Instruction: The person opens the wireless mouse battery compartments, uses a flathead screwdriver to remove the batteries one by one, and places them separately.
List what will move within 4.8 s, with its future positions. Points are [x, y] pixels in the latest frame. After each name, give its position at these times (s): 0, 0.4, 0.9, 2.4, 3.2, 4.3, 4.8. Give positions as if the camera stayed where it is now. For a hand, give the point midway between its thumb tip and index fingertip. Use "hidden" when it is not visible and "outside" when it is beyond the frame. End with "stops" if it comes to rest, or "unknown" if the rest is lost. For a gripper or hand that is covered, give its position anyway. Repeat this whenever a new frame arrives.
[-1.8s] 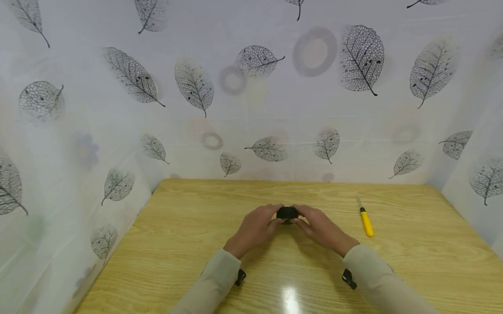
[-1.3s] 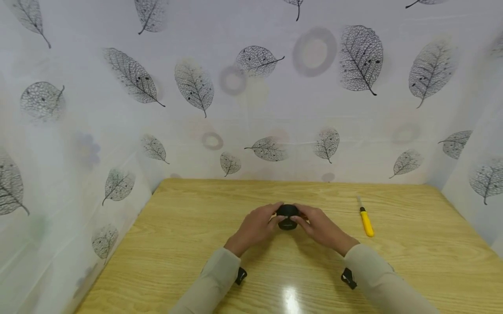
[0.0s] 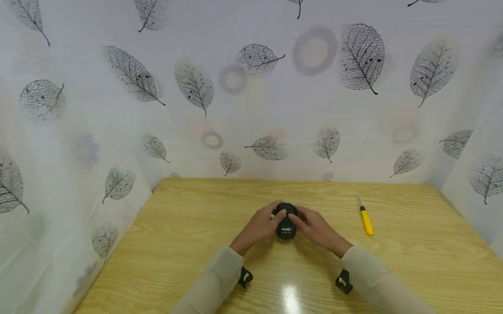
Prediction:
left hand: [285, 206] [284, 206] [285, 206] [284, 206] [285, 212] [286, 216] [287, 223]

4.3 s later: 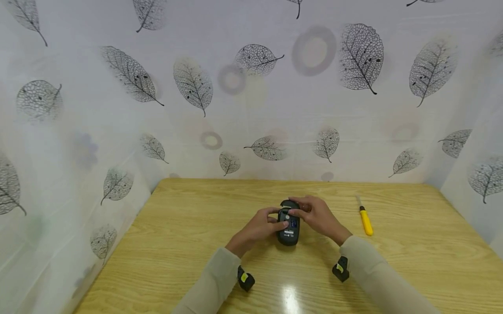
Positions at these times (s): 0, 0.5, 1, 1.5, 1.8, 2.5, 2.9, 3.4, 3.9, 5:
black wireless mouse: [288, 226] [288, 227] [286, 228] [283, 226] [283, 225] [281, 223] [280, 223] stops
black curved battery cover: [291, 204] [293, 203] [299, 199] [303, 206] [304, 208] stops
dark blue battery: [295, 222] [295, 222] [292, 224] [289, 222] [289, 221] [286, 219] stops
right hand: [288, 206] [290, 204] [295, 200] [300, 208] [301, 211] [302, 211] [303, 211] [303, 209] [304, 208] [336, 205]

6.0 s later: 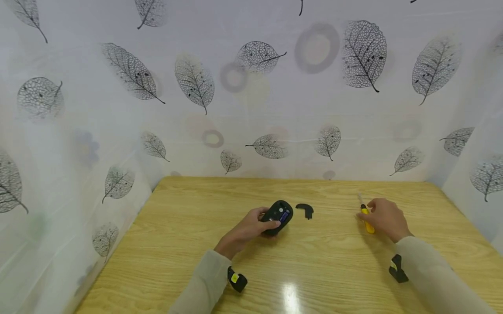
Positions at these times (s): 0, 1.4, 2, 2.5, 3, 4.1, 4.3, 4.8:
yellow-handled flathead screwdriver: [366, 216] [366, 213] [364, 209] [358, 208] [353, 207] [337, 197] [333, 198] [325, 201]
right hand: [364, 213] [371, 221] [370, 214] [363, 214] [362, 213] [345, 198] [341, 199] [331, 201]

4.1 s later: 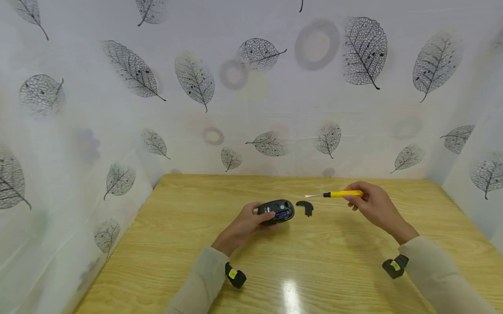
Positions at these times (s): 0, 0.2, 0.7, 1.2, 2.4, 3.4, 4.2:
yellow-handled flathead screwdriver: [336, 194] [332, 195] [324, 198] [319, 200] [316, 203] [319, 210] [320, 213]
right hand: [345, 195] [341, 196] [331, 199] [325, 200] [320, 202] [327, 212] [327, 216]

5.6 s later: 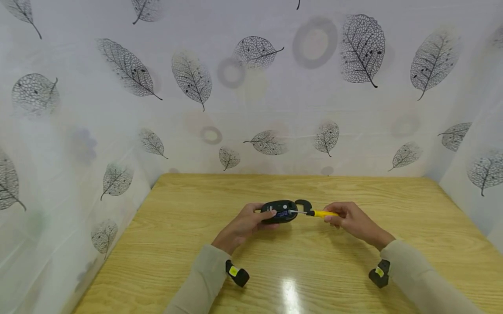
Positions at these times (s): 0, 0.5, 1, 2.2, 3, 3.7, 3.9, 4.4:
yellow-handled flathead screwdriver: [319, 214] [318, 214] [318, 214] [327, 207] [342, 201] [351, 201] [354, 202] [358, 206]
right hand: [323, 216] [322, 217] [322, 218] [333, 208] [348, 209] [358, 213] [360, 214] [362, 218]

